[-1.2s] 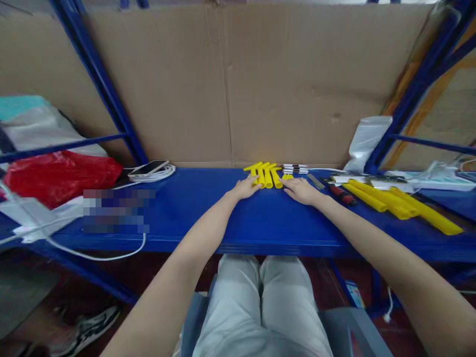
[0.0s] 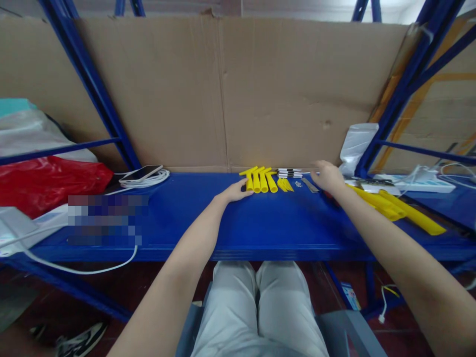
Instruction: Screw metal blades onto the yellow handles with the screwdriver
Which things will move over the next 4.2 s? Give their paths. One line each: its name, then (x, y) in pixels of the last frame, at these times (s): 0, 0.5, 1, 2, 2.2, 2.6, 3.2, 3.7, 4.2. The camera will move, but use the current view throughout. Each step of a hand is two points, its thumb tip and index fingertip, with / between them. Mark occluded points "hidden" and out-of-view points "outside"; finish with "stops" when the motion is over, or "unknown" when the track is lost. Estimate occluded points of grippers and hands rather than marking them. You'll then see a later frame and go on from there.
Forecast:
yellow scraper handle: hidden hidden hidden (262, 168) (263, 166) (261, 167) (246, 174) (235, 174) (232, 187)
black and white card sleeve: hidden hidden hidden (260, 158) (265, 167) (265, 165) (254, 172) (257, 180) (280, 164)
left hand: (253, 192)/(250, 178) (253, 192)/(250, 177) (254, 175)/(250, 165) (248, 165)/(248, 167) (252, 163)/(253, 167) (256, 162)/(262, 163) (238, 160)/(244, 163) (234, 166)/(233, 164) (239, 173)/(229, 170)
right hand: (312, 170)/(308, 165) (357, 191)/(357, 190) unknown

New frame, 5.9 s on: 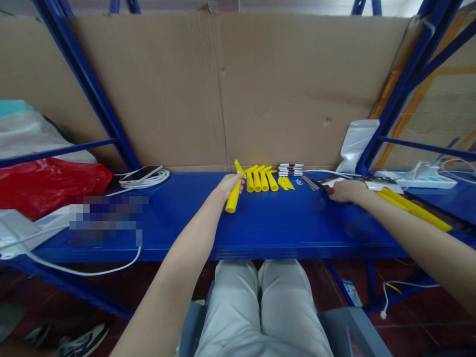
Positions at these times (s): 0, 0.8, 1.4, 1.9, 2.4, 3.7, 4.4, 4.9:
red and black screwdriver: hidden (291, 145) (280, 168) (279, 172) (279, 173) (282, 168) (287, 168) (289, 167)

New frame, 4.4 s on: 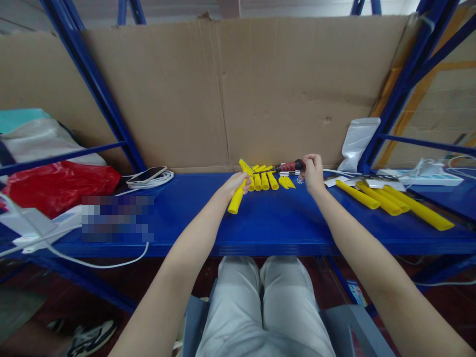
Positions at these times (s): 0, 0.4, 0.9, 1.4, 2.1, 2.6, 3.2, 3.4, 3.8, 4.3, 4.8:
red and black screwdriver: (286, 167) (287, 166) (285, 167) (286, 169) (288, 166) (283, 171) (284, 177) (286, 175) (288, 175) (290, 176) (294, 175)
left hand: (250, 177)/(250, 174) (252, 178)/(251, 176) (253, 176)/(251, 174) (255, 178)/(253, 176) (255, 176)/(252, 174) (245, 172)/(241, 171) (247, 179)/(245, 176) (249, 179)/(246, 176) stops
right hand: (303, 152)/(302, 158) (301, 151)/(305, 160) (297, 150)/(303, 161) (297, 151)/(303, 161) (304, 149)/(306, 161) (301, 152)/(301, 166) (296, 157)/(300, 168) (298, 156)/(301, 167) (300, 155)/(302, 168) (298, 156)/(303, 168) (306, 157)/(308, 167)

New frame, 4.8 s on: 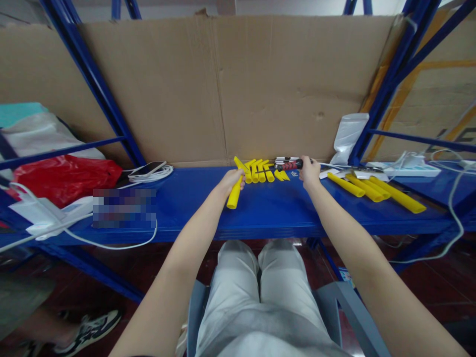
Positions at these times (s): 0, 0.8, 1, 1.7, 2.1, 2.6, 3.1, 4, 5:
yellow scraper handle: (236, 187) (246, 194) (247, 194) (248, 194) (241, 192) (254, 184) (250, 182) (243, 179) (248, 188)
red and black screwdriver: (287, 166) (262, 187) (262, 187) (262, 187) (262, 187) (262, 187) (262, 187) (256, 185) (292, 156)
left hand: (246, 175)/(245, 172) (259, 180)/(258, 178) (261, 181)/(261, 179) (262, 183)/(261, 182) (253, 179)/(252, 179) (266, 170)/(266, 169) unknown
right hand: (299, 151)/(301, 160) (263, 181)/(266, 181) (267, 176)/(269, 176) (268, 178)/(268, 178) (293, 169)/(290, 170) (298, 173)/(296, 173) (309, 165)/(305, 165) (263, 193)/(266, 191) (312, 139)/(312, 153)

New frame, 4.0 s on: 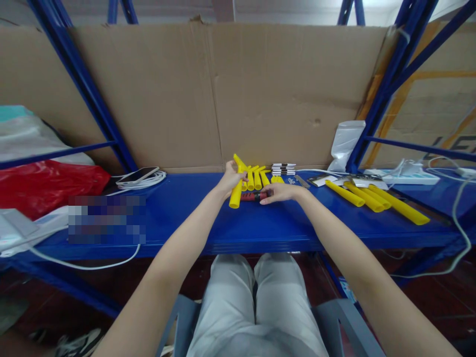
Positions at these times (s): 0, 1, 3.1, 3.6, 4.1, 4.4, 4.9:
yellow scraper handle: (237, 186) (242, 196) stops
red and black screwdriver: (249, 196) (288, 164) (281, 164) stops
left hand: (248, 173)/(238, 160) (254, 185)/(251, 173) (250, 186)/(245, 170) stops
right hand: (258, 202)/(261, 199) (309, 146)/(309, 160) (296, 150)/(296, 159) (294, 151)/(296, 160) (296, 150)/(298, 158) (293, 151)/(298, 159) (299, 149)/(298, 160)

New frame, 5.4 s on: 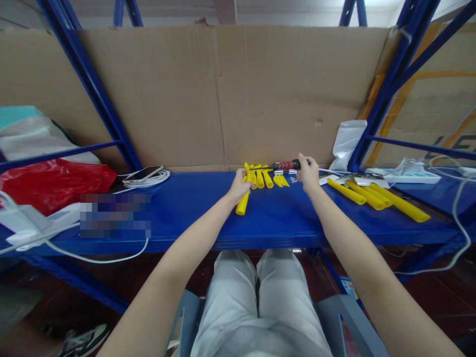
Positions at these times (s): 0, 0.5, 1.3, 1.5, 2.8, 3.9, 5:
red and black screwdriver: (285, 165) (285, 165) (286, 165) (287, 166) (285, 165) (286, 162) (262, 193)
left hand: (254, 186)/(249, 170) (254, 186)/(251, 172) (256, 187)/(251, 172) (256, 188)/(253, 172) (252, 185)/(248, 171) (255, 185)/(250, 170) (261, 189)/(264, 175)
right hand: (298, 150)/(301, 159) (299, 150)/(303, 157) (301, 150)/(302, 158) (300, 151)/(302, 157) (296, 151)/(298, 160) (303, 149)/(301, 159) (264, 179)/(270, 178)

